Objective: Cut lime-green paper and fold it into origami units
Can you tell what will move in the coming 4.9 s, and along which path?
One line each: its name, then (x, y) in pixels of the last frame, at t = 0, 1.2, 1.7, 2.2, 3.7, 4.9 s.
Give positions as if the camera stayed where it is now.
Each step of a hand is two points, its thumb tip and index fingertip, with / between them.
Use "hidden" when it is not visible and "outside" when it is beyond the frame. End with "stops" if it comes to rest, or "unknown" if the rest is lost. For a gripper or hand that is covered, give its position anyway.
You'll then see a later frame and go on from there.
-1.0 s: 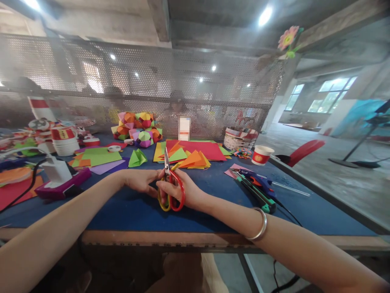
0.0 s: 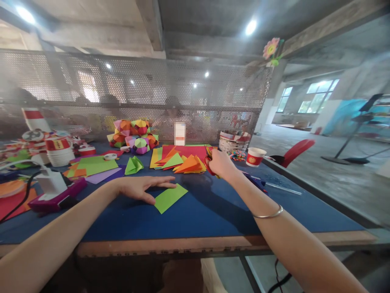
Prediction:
red and yellow scissors: (211, 161) (217, 172) stops
lime-green creased paper: (171, 198) (167, 198) (163, 189) (160, 193) (161, 182) (165, 171)
left hand: (157, 206)/(177, 178) (163, 180)/(170, 172) (169, 176)/(173, 182) (165, 186)/(178, 181) (164, 174)/(174, 169) (165, 167)/(167, 168)
right hand: (208, 159)/(210, 158) (170, 203)/(165, 190) (170, 181)/(169, 183) (168, 181)/(165, 183) (176, 176)/(160, 175) (178, 175)/(175, 177)

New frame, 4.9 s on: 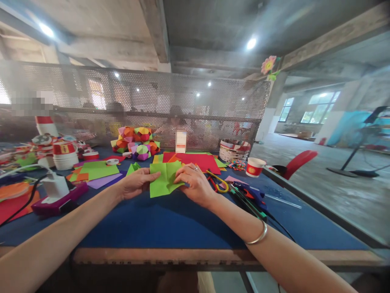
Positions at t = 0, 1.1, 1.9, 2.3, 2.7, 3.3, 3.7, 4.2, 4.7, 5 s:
lime-green creased paper: (165, 179) (164, 178) (167, 174) (167, 176) (167, 177) (167, 177) (168, 178) (165, 195) (164, 204) (164, 204)
left hand: (165, 175)/(167, 176) (167, 177)/(168, 176) (170, 177)/(172, 174) (170, 177)/(171, 176) (169, 177)/(172, 177) (170, 178)/(173, 177) (173, 179)/(174, 179) (167, 186)/(159, 193) (163, 198)/(155, 201) (162, 199)/(154, 203)
right hand: (177, 183)/(175, 185) (171, 185)/(167, 184) (172, 176)/(179, 177) (172, 174)/(175, 173) (173, 174)/(178, 180) (176, 170)/(182, 181) (177, 171)/(183, 180) (172, 184)/(180, 192) (173, 193)/(178, 199) (173, 193)/(177, 197)

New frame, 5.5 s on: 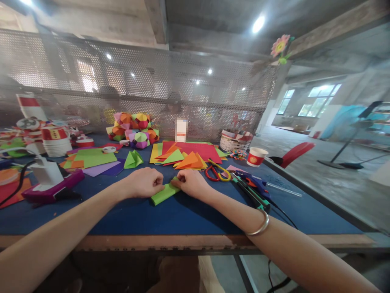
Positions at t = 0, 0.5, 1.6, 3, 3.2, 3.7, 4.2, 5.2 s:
right hand: (172, 182)/(177, 186) (171, 182)/(177, 185) (172, 183)/(175, 179) (174, 194)/(175, 174) (177, 192)/(175, 176) (178, 191)/(175, 176) (172, 198)/(174, 175) (170, 184)/(171, 182)

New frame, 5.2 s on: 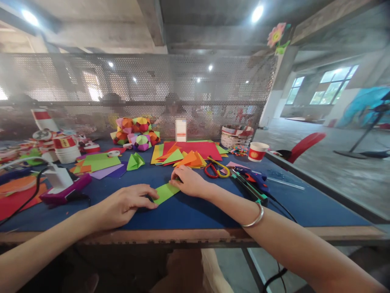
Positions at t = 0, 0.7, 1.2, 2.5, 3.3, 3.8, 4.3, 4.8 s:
lime-green creased paper: (166, 191) (171, 195) (171, 195) (168, 175) (168, 174) (165, 162) (167, 158) (165, 161)
left hand: (137, 201)/(156, 211) (156, 195)/(175, 201) (147, 196)/(172, 208) (171, 161)/(178, 166) (172, 179)/(180, 173) (168, 171)/(168, 164) (164, 172)/(167, 161) (168, 172)/(168, 165)
right hand: (169, 184)/(171, 181) (178, 197)/(178, 189) (178, 197)/(178, 190) (176, 172)/(174, 173) (177, 164)/(167, 168) (175, 175)/(169, 175) (172, 174)/(171, 176) (172, 174)/(169, 174)

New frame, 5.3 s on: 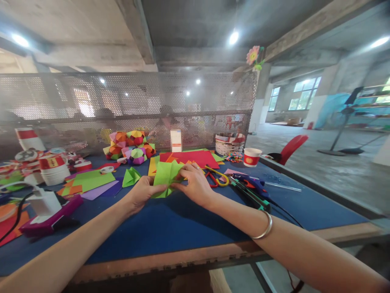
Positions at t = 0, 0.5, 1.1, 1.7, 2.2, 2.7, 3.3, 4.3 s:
lime-green creased paper: (167, 177) (167, 177) (169, 175) (170, 174) (168, 171) (167, 170) (173, 164) (176, 163)
left hand: (173, 188)/(173, 183) (173, 187)/(171, 182) (172, 191)/(171, 182) (173, 192)/(171, 188) (172, 191)/(169, 186) (172, 188)/(168, 183) (173, 191)/(170, 185) (166, 180)/(163, 157)
right hand: (170, 185)/(175, 182) (170, 184)/(179, 166) (170, 184)/(177, 168) (170, 183)/(178, 167) (167, 185)/(176, 169) (173, 173)/(173, 166) (170, 175)/(172, 176) (175, 173)/(174, 177)

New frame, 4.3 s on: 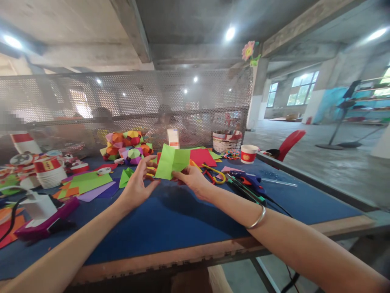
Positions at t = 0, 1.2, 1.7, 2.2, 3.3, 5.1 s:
lime-green creased paper: (172, 162) (165, 168) (167, 169) (167, 171) (165, 168) (164, 172)
left hand: (162, 180)/(158, 157) (169, 182)/(162, 181) (168, 180)/(162, 179) (166, 180)/(159, 182) (166, 179)/(158, 182) (165, 176)/(157, 172)

